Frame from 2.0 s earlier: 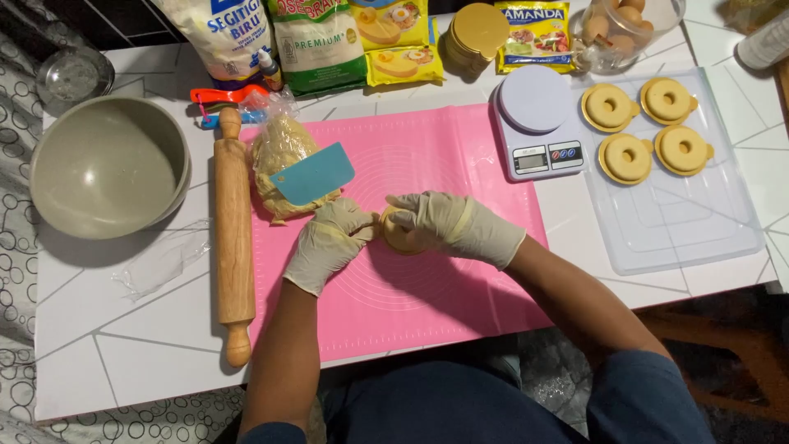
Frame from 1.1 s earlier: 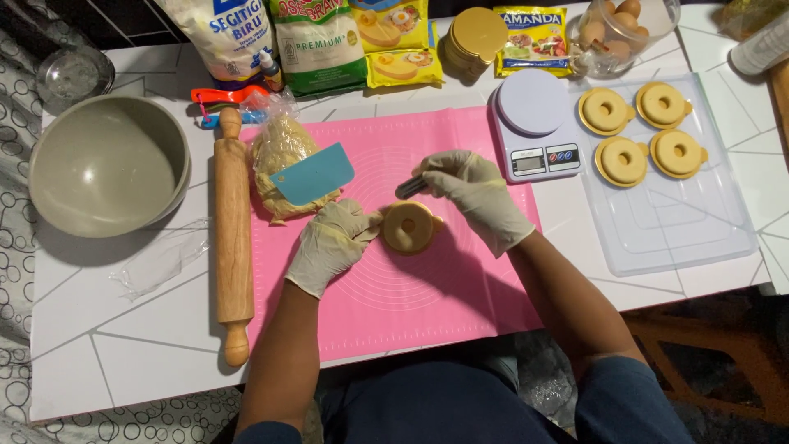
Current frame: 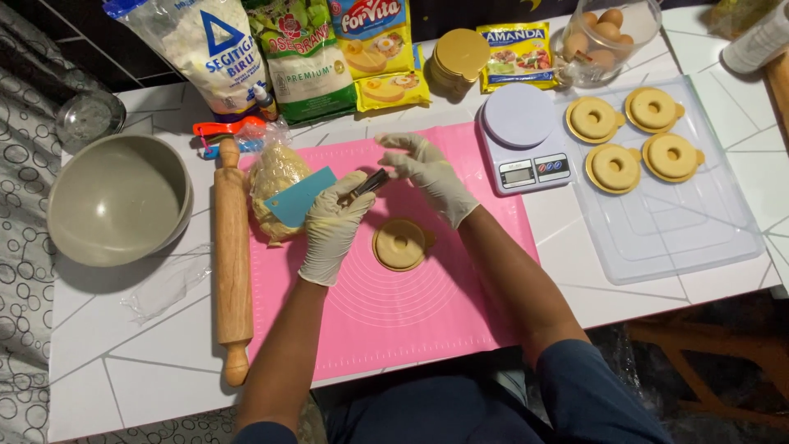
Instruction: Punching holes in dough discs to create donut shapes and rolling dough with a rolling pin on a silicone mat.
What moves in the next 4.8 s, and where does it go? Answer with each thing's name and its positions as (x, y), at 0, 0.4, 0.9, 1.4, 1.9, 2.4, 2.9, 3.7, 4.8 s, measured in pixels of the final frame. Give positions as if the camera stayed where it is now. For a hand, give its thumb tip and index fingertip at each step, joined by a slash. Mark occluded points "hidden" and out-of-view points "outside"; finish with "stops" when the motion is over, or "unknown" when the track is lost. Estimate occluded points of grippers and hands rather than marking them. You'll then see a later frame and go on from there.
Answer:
small metal tube cutter: (371, 184) (385, 194) (370, 192) (427, 153) (450, 157) hidden hidden (462, 153) (462, 153)
tiny dough plug: (346, 199) (356, 206) (348, 206) hidden hidden hidden hidden (317, 230) (317, 230)
left hand: (372, 195)/(360, 178) (385, 203)/(375, 185) (376, 203)/(367, 183) (336, 202)/(330, 193) (331, 221)/(312, 205) (334, 227)/(319, 215) (330, 229)/(319, 224) (367, 261)/(365, 244) (366, 258)/(360, 254)
right hand: (385, 156)/(387, 137) (434, 123)/(383, 111) (380, 186)/(373, 166) (429, 152)/(416, 141) (451, 153)/(446, 135) (450, 153)/(453, 143) (446, 156)/(436, 145) (439, 209)/(440, 195) (434, 218)/(434, 202)

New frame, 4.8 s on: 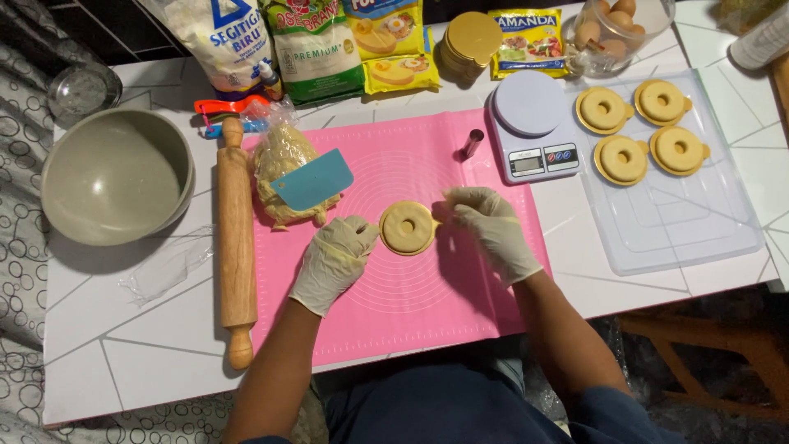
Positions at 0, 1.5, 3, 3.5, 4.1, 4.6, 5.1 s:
dough ring on gold board: (407, 227) (406, 229) (399, 184) (403, 189) (478, 190) (628, 181) (689, 189)
left hand: (370, 249)/(365, 244) (380, 259)/(371, 231) (366, 201)/(375, 180) (371, 209)/(385, 194) (392, 221)/(390, 212) (388, 230)/(394, 220) (388, 231)/(393, 220)
right hand: (443, 210)/(443, 194) (432, 220)/(440, 202) (431, 174)/(429, 168) (429, 175)/(429, 169) (504, 172)/(501, 166) (651, 172)/(650, 166) (709, 183)/(712, 180)

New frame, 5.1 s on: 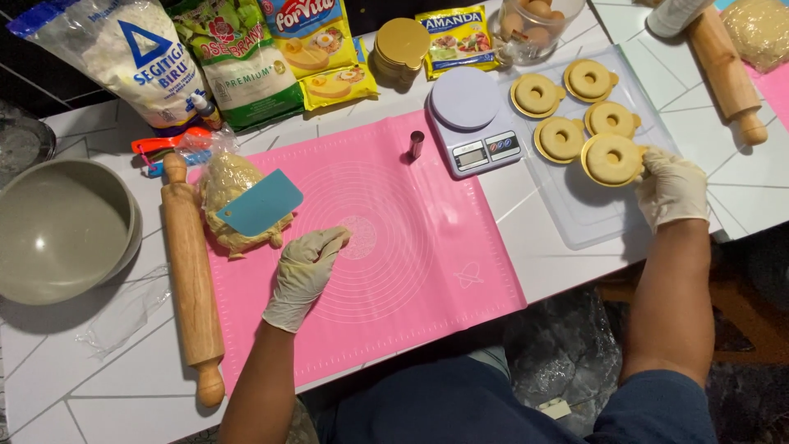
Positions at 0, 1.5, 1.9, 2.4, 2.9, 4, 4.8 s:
dough ring on gold board: (613, 159) (628, 167) stops
left hand: (343, 241)/(347, 230) (342, 240)/(347, 232) (340, 239)/(345, 230) (339, 256)/(343, 240) (339, 261)/(344, 243) (343, 260)/(345, 247) (199, 197)/(194, 190)
right hand: (640, 149)/(643, 146) (679, 152)/(679, 146) (615, 118)/(612, 112) (403, 216)/(394, 210) (502, 170)/(501, 145) (410, 226)/(409, 215) (266, 200)/(255, 163)

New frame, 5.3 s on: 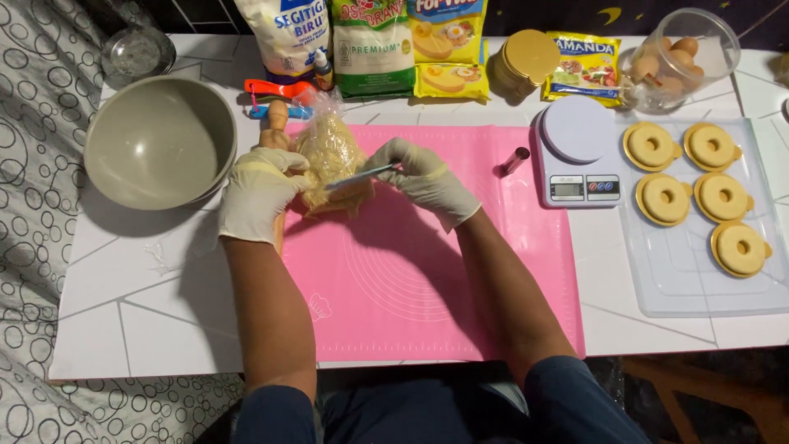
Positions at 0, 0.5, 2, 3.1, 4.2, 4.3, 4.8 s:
blue plastic dough scraper: (360, 176) (338, 189) (342, 217) (335, 232) (336, 201) (335, 198) (365, 234)
strip of dough: hidden hidden hidden hidden (331, 220) (331, 220) (350, 246)
right hand: (369, 177)/(370, 168) (349, 180)/(345, 179) (354, 219)/(350, 209) (333, 249)/(333, 224) (335, 196)/(329, 200) (338, 202)/(327, 200) (375, 227)/(355, 223)

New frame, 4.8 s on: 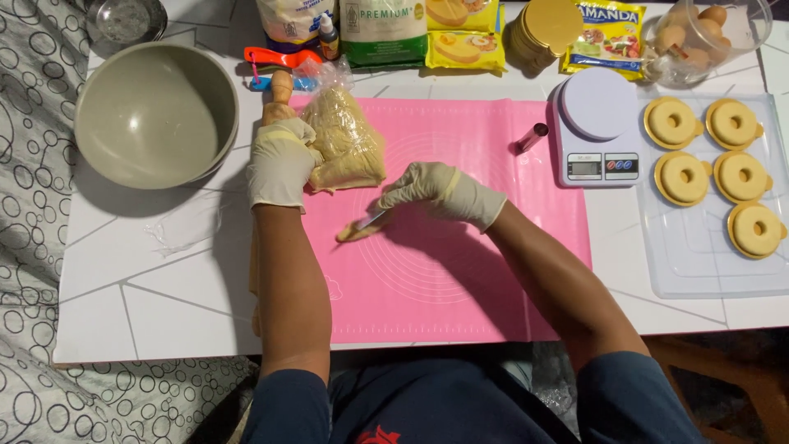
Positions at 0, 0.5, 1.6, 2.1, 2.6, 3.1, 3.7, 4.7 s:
blue plastic dough scraper: (375, 218) (390, 185) (367, 159) (360, 153) (363, 156) (364, 157) (361, 155) (364, 144)
strip of dough: (360, 231) (384, 211) (368, 210) (451, 186) (647, 88) (605, 96) stops
left hand: (317, 160)/(309, 148) (323, 156)/(315, 153) (366, 165)/(339, 158) (357, 164)/(332, 157) (325, 153)/(319, 161) (329, 157)/(330, 149) (338, 163)/(325, 151) (341, 143)/(335, 138)
right hand: (386, 211)/(365, 206) (397, 182)/(385, 169) (366, 207)/(370, 199) (464, 187)/(452, 174) (642, 105)/(631, 88) (613, 105)/(618, 95) (411, 216)/(401, 205) (381, 144)/(366, 135)

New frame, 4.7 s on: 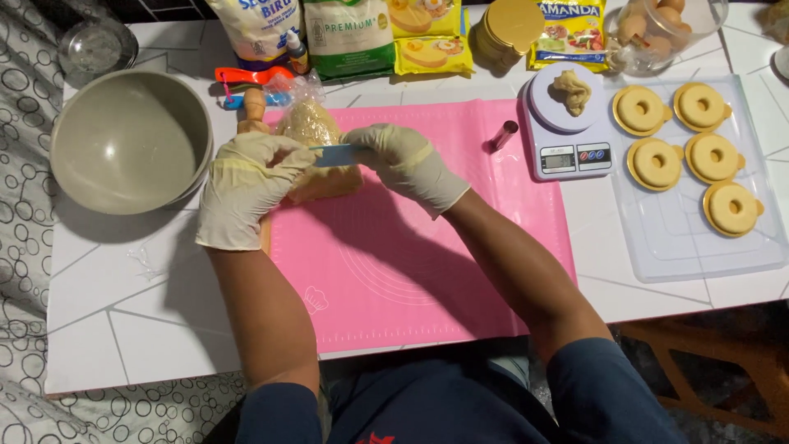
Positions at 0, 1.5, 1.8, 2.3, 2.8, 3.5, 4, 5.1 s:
blue plastic dough scraper: (335, 155) (324, 198) (324, 194) (309, 200) (326, 216) (328, 165) (319, 181) (325, 188)
small chunk of dough: hidden hidden hidden hidden (332, 231) (353, 201) (355, 198) (573, 100)
left hand: (312, 157)/(307, 152) (301, 159)/(291, 159) (302, 163)/(300, 168) (305, 165)/(300, 169) (304, 171)/(296, 166) (299, 166)/(298, 172) (290, 177)/(288, 186) (278, 196)/(291, 196)
right hand: (353, 154)/(337, 147) (359, 198)/(343, 193) (347, 198)/(334, 194) (323, 198)/(305, 195) (330, 216)/(311, 208) (384, 164)/(379, 149) (367, 218)/(366, 209) (572, 95)/(577, 80)

